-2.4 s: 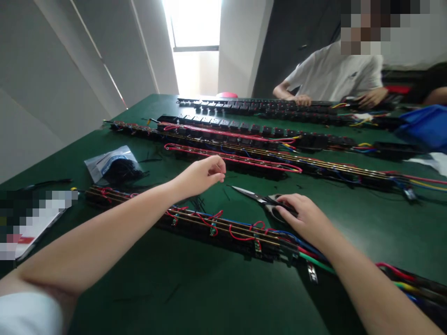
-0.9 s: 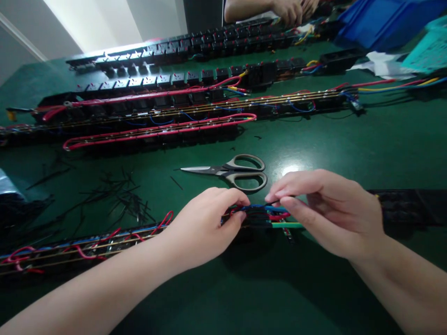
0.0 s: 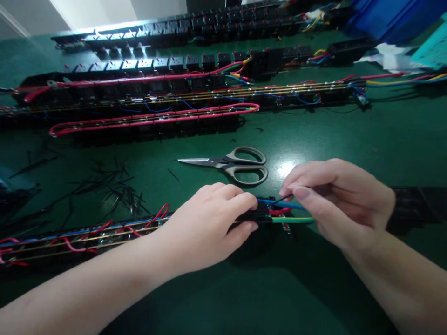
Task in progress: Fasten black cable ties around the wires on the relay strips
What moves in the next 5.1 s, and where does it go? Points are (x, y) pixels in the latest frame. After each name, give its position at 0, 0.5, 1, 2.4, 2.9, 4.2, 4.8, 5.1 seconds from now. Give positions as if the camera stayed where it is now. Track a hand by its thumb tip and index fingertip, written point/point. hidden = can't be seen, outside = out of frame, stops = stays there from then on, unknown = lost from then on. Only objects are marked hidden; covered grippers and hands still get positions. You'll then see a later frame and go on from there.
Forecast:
black cable tie: (283, 199) (271, 207) (264, 212) (264, 221) (257, 209) (256, 204) stops
left hand: (252, 220)/(253, 216) (251, 221)/(253, 204) (249, 213)/(251, 195) (250, 212)/(251, 197) (256, 225)/(253, 205) (253, 212)/(259, 181) (249, 202)/(262, 199) (249, 199)/(261, 200)
right hand: (294, 187)/(293, 193) (276, 204)/(276, 210) (273, 210)/(272, 216) (272, 221)/(278, 234) (263, 208)/(268, 215) (259, 208)/(261, 214) (258, 204)/(261, 208) (258, 203)/(262, 209)

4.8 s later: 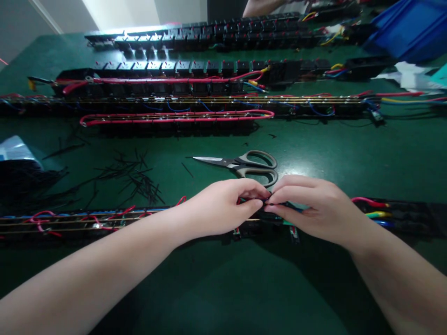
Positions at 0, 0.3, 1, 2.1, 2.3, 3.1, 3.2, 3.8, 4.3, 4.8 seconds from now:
black cable tie: (264, 204) (265, 203) (268, 195) stops
left hand: (259, 202)/(271, 201) (258, 200)/(270, 202) (256, 190)/(262, 196) (256, 192)/(262, 201) (256, 192)/(261, 201) (262, 191)/(271, 199) (262, 190)/(270, 198) (259, 188)/(267, 198) (257, 188)/(262, 198) (263, 194)/(268, 199)
right hand: (267, 205)/(269, 209) (268, 204)/(271, 210) (272, 199)/(276, 203) (272, 197)/(271, 198) (271, 197)/(273, 197) (271, 195)/(276, 201) (271, 196)/(274, 200) (272, 195)/(270, 196) (275, 191)/(274, 195) (275, 190)/(277, 196)

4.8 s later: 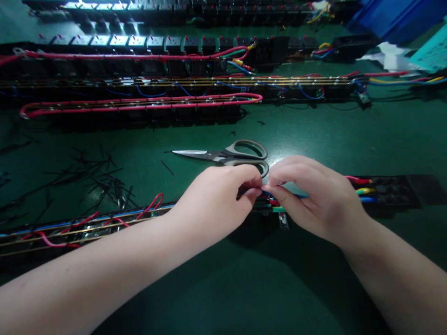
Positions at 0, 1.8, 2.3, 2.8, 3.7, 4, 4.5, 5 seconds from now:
grey-handled scissors: (223, 155) (223, 155) (223, 155) (223, 155) (266, 148) (319, 116) (298, 150) (312, 183)
black cable tie: (262, 189) (253, 190) (255, 188) (253, 189) (254, 188) (254, 185) (253, 184) (251, 180)
left hand: (254, 189)/(259, 194) (250, 180)/(253, 187) (251, 180)/(255, 185) (245, 174)/(250, 180) (249, 176)/(252, 179) (245, 173)/(251, 180) (246, 172)/(249, 178) (242, 167)/(244, 175)

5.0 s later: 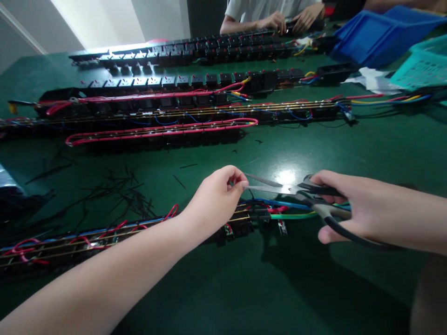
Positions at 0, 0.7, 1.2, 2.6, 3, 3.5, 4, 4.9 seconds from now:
grey-handled scissors: (302, 194) (279, 199) (274, 198) (276, 169) (270, 169) (267, 170) stops
left hand: (243, 182)/(245, 188) (246, 182)/(251, 188) (250, 182)/(250, 183) (254, 201)/(254, 199) (252, 192)/(252, 201) (251, 194)/(252, 199) (251, 193)/(252, 199) (253, 198)/(252, 202)
right hand: (310, 228)/(309, 201) (284, 232)/(284, 198) (279, 231)/(289, 198) (280, 177)/(277, 166) (279, 177)/(273, 169) (277, 181)/(270, 167) stops

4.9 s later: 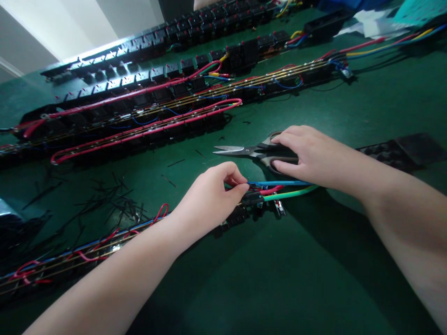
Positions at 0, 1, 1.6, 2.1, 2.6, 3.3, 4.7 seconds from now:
grey-handled scissors: (258, 152) (258, 154) (246, 152) (231, 149) stops
black relay strip with wires: (208, 221) (208, 221) (208, 221) (176, 222) (155, 235) (166, 230) (164, 113)
left hand: (245, 185)/(243, 189) (248, 184)/(244, 186) (192, 249)/(192, 225) (161, 290)/(168, 272) (135, 263)/(131, 256) (96, 275)/(96, 242) (110, 163)/(95, 130)

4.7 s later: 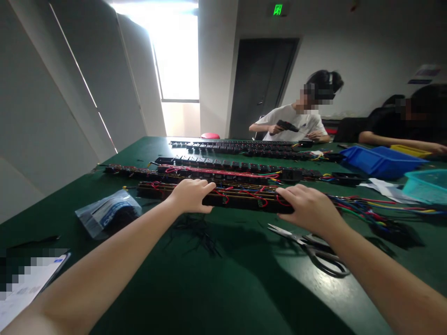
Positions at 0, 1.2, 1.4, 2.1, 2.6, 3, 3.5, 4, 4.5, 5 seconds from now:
black relay strip with wires: (262, 200) (255, 194) (255, 195) (253, 193) (253, 191) (254, 189) (251, 190) stops
plastic bag of cable ties: (108, 214) (108, 214) (108, 214) (108, 214) (108, 214) (108, 214) (108, 214) (110, 208) (117, 203) (120, 201)
pile of black cable tie offcuts: (196, 233) (196, 233) (196, 233) (196, 233) (196, 233) (196, 233) (196, 233) (196, 233) (189, 213) (186, 208)
left hand: (211, 207)/(211, 187) (214, 196)/(212, 183) (218, 196)/(212, 184) (220, 193)/(212, 184) (206, 199)/(205, 181) (194, 225)/(195, 205) (167, 209)/(169, 193) (116, 213)/(113, 200) (132, 196)/(124, 189) (133, 223)/(114, 207)
right hand: (279, 209)/(277, 193) (257, 201)/(261, 191) (258, 202)/(261, 192) (259, 201)/(262, 192) (255, 196)/(260, 188) (255, 194)/(260, 187) (223, 284)/(211, 243) (192, 245)/(195, 215) (186, 218)/(187, 205) (182, 214)/(182, 199)

